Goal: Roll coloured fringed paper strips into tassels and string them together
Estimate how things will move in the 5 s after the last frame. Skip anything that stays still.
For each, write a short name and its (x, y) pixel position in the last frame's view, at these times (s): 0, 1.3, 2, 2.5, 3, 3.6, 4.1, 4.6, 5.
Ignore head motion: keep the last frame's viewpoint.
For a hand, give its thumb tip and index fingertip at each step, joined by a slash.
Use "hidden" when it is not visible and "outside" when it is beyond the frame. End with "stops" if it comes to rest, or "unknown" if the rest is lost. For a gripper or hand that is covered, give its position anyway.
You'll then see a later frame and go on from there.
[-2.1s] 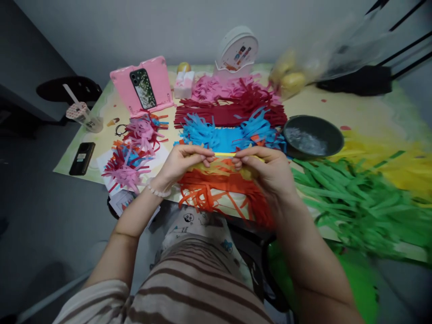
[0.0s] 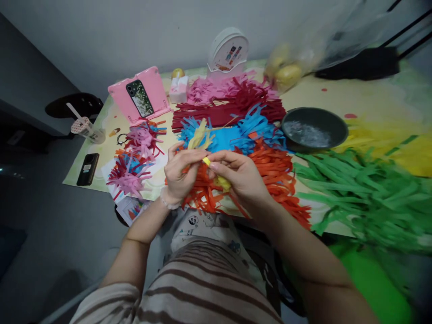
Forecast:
yellow fringed paper strip: (207, 162) (197, 175) (215, 170) (210, 169) (213, 169) (207, 166) (192, 167) (183, 164) (137, 133)
left hand: (201, 158)/(206, 158) (206, 156)/(203, 150) (225, 154)/(218, 157) (222, 164)/(220, 164) (223, 164)/(218, 160) (219, 166)/(214, 161) (188, 173)/(189, 171) (180, 168)/(178, 162) (135, 136)/(134, 134)

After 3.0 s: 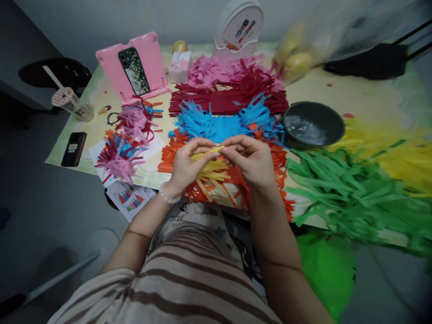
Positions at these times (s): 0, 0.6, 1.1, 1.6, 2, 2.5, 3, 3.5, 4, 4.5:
yellow fringed paper strip: (208, 158) (202, 156) (185, 156) (176, 152) (129, 115) (128, 118) (127, 122) stops
left hand: (221, 153)/(216, 149) (216, 155)/(211, 150) (183, 161)/(183, 159) (175, 155)/(173, 148) (127, 116)/(125, 114) unknown
right hand: (217, 151)/(221, 149) (209, 150)/(216, 151) (200, 148)/(210, 155) (185, 147)/(194, 152) (211, 152)/(211, 150) outside (401, 166)/(391, 158) outside (411, 159)/(402, 163) (423, 152)/(410, 154)

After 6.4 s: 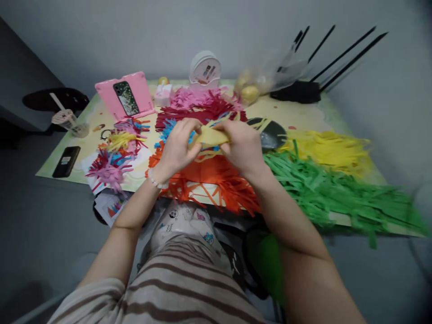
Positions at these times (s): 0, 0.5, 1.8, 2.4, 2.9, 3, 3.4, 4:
yellow fringed paper strip: (212, 137) (194, 142) (199, 150) (196, 151) (196, 153) stops
left hand: (199, 139)/(203, 134) (179, 151)/(184, 142) (191, 143)/(179, 149) (190, 154)/(175, 150) (179, 148)/(181, 147) (177, 148)/(181, 148) (174, 147)/(171, 157) (181, 156)/(178, 152)
right hand: (219, 137)/(207, 130) (219, 146)/(201, 139) (201, 149)/(218, 153) (201, 157)/(218, 155) (207, 157)/(211, 151) (209, 157)/(211, 151) (223, 165)/(208, 167) (205, 157)/(207, 155)

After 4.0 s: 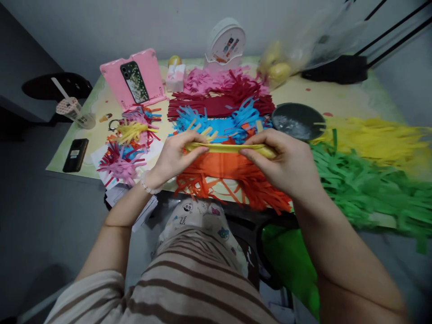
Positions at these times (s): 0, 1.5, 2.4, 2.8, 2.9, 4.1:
yellow fringed paper strip: (224, 148) (223, 148) (220, 167) (217, 161) (213, 155) (206, 142)
left hand: (211, 150)/(205, 145) (213, 147)/(211, 146) (219, 170)/(215, 170) (211, 159)/(209, 165) (213, 164)/(211, 161) (201, 126)/(197, 129)
right hand: (240, 150)/(242, 148) (236, 149)/(236, 146) (232, 177)/(224, 182) (221, 163)/(213, 160) (211, 166)/(214, 174) (286, 113)/(284, 118)

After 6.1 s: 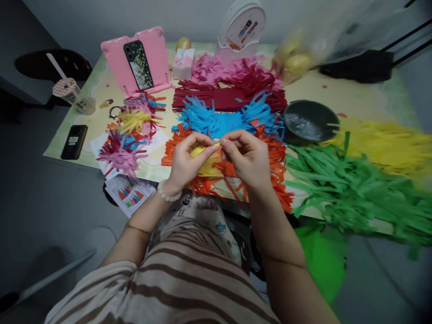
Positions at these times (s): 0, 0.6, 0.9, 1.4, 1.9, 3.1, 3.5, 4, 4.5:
yellow fringed paper strip: (206, 158) (209, 161) (206, 155) (177, 176) (117, 173) (119, 160) stops
green fringed paper strip: hidden hidden hidden hidden hidden (386, 186) (386, 183) (399, 54) (263, 151)
left hand: (221, 144)/(213, 147) (222, 148)/(219, 145) (221, 148)/(216, 148) (172, 162)/(170, 157) (136, 160)/(137, 160) (430, 196)/outside outside outside/(349, 28) (245, 153)/(244, 151)
right hand: (220, 140)/(220, 146) (218, 141)/(223, 147) (222, 138)/(227, 147) (201, 162)/(204, 164) (186, 179)/(187, 178) (414, 210)/(398, 197) (385, 209)/(374, 194) outside (283, 155)/(275, 149)

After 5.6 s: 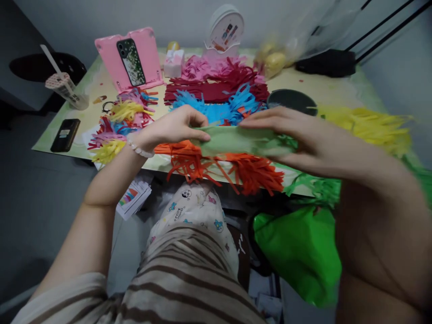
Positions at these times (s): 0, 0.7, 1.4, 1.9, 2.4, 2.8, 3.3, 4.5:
green fringed paper strip: (231, 141) (224, 133) (223, 127) (226, 130) (227, 129) (226, 129) (224, 129) (223, 132)
left hand: (217, 144)/(199, 142) (207, 136)/(198, 131) (210, 130)/(198, 131) (207, 131)/(214, 120) (219, 133)/(203, 134) (203, 126)/(208, 126) (216, 127)/(199, 127) (210, 124)/(202, 133)
right hand: (261, 151)/(237, 130) (238, 133)/(242, 132) (235, 132)/(243, 125) (242, 129)/(243, 127) (239, 132)/(251, 138) (242, 129)/(243, 132) (238, 132)/(239, 134) (241, 134)/(237, 136)

